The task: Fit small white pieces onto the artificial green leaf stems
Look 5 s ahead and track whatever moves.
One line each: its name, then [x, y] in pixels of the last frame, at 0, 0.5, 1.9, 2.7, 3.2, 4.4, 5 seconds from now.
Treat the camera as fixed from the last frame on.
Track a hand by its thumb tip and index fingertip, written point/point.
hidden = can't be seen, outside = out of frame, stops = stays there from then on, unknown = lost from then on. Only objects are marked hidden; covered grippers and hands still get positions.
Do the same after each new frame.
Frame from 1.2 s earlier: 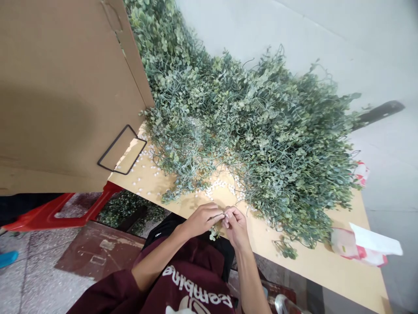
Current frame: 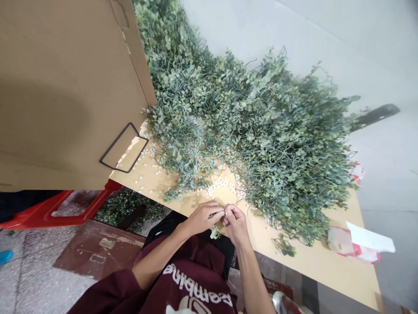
green artificial leaf sprig: [216, 230] [218, 227] [222, 225] [217, 209] [224, 210] [219, 220] [218, 218]
left hand: [224, 213]/[219, 221] [223, 211]/[219, 220] [225, 213]/[222, 219] [218, 215]/[220, 206] [221, 211]/[221, 211] [225, 215]/[222, 218] [224, 213]/[220, 217]
right hand: [228, 210]/[227, 215] [225, 208]/[225, 212] [228, 212]/[226, 212] [227, 185]/[226, 187] [233, 209]/[233, 209] [230, 213]/[228, 216] [228, 211]/[228, 214]

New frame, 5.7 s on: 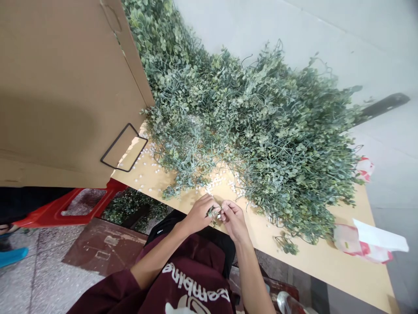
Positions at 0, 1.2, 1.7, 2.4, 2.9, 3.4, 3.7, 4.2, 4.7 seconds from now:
left hand: [220, 209]/[217, 214] [218, 208]/[216, 213] [219, 212]/[219, 211] [216, 215]/[220, 212] [227, 218]/[225, 211] [230, 217]/[226, 220] [233, 219]/[228, 223] [229, 217]/[224, 221] [224, 215]/[220, 220]
right hand: [224, 205]/[223, 209] [222, 208]/[223, 209] [222, 190]/[219, 189] [243, 188]/[240, 185] [241, 223]/[237, 219] [236, 219]/[235, 220] [238, 223]/[235, 224] [234, 219]/[231, 219] [229, 216]/[228, 217]

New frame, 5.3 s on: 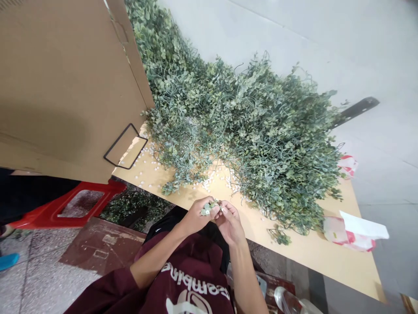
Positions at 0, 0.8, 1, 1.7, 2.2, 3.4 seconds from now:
green artificial leaf sprig: [209, 208] [208, 205] [206, 200] [165, 220] hidden hidden
green artificial leaf sprig: hidden hidden hidden hidden [320, 174] [198, 218]
left hand: [220, 209]/[215, 213] [215, 204]/[209, 210] [212, 199]/[206, 205] [175, 220]/[175, 222] [164, 218]/[164, 208] [198, 217]/[201, 214]
right hand: [223, 208]/[222, 211] [221, 206]/[216, 208] [214, 211]/[212, 199] [272, 190]/[273, 178] [323, 189]/[324, 181] [215, 216]/[209, 211]

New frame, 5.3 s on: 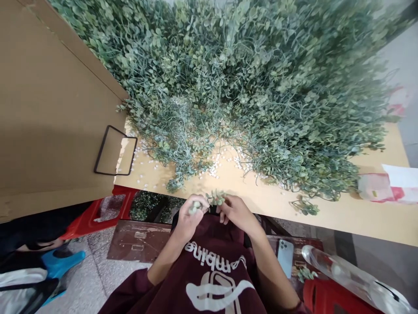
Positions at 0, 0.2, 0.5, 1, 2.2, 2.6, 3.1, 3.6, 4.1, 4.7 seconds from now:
green artificial leaf sprig: [210, 201] [209, 193] [209, 189] [221, 191] [230, 195] [228, 194] [226, 194] stops
left hand: [199, 209]/[204, 207] [202, 200]/[211, 196] [209, 198]/[213, 200] [223, 210]/[225, 216] [234, 216]/[233, 222] [232, 215]/[232, 222] [230, 214]/[229, 222] [230, 216]/[229, 220] [227, 210]/[225, 218] [230, 211]/[228, 217]
right hand: [216, 200]/[216, 207] [221, 181]/[219, 176] [218, 179]/[217, 180] [234, 209]/[231, 209] [240, 210]/[238, 213] [241, 210]/[238, 214] [237, 207]/[234, 212] [236, 209]/[234, 213] [232, 205]/[229, 208] [233, 208]/[232, 208]

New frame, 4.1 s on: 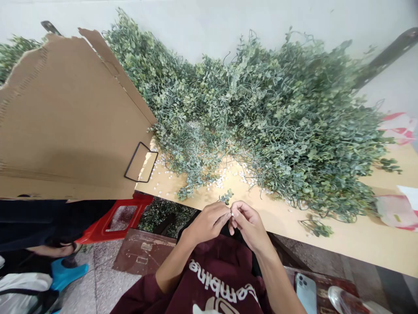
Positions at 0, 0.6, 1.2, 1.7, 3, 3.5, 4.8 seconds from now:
green artificial leaf sprig: [227, 199] [228, 201] [230, 204] [219, 207] [235, 217] [236, 220] [229, 220]
left hand: [230, 215]/[228, 224] [233, 216]/[231, 224] [230, 214]/[230, 222] [224, 211]/[222, 207] [236, 213]/[238, 216] [241, 219]/[240, 224] [234, 217]/[233, 225]
right hand: [234, 210]/[232, 214] [236, 214]/[235, 215] [236, 212]/[235, 214] [233, 205]/[230, 202] [247, 217]/[244, 214] [252, 216]/[248, 218] [240, 214]/[237, 214]

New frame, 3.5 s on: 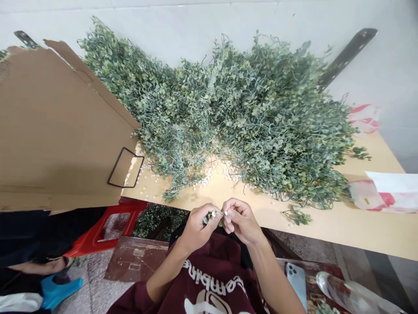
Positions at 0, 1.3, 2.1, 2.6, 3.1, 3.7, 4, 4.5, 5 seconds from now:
green artificial leaf sprig: [215, 215] [208, 217] [188, 202] [208, 197] [232, 205] [225, 212] [221, 213] [213, 183] [216, 183]
left hand: [219, 215]/[219, 219] [212, 213]/[212, 221] [184, 201]/[186, 202] [212, 200]/[207, 195] [237, 201]/[239, 205] [229, 209]/[232, 214] [225, 210]/[228, 215] [218, 180]/[220, 184] [220, 183]/[224, 185]
right hand: [227, 210]/[226, 214] [218, 209]/[216, 210] [212, 178]/[213, 177] [235, 202]/[235, 202] [255, 200]/[253, 202] [244, 208]/[241, 208] [238, 211]/[241, 210] [226, 183]/[225, 182] [227, 183]/[227, 183]

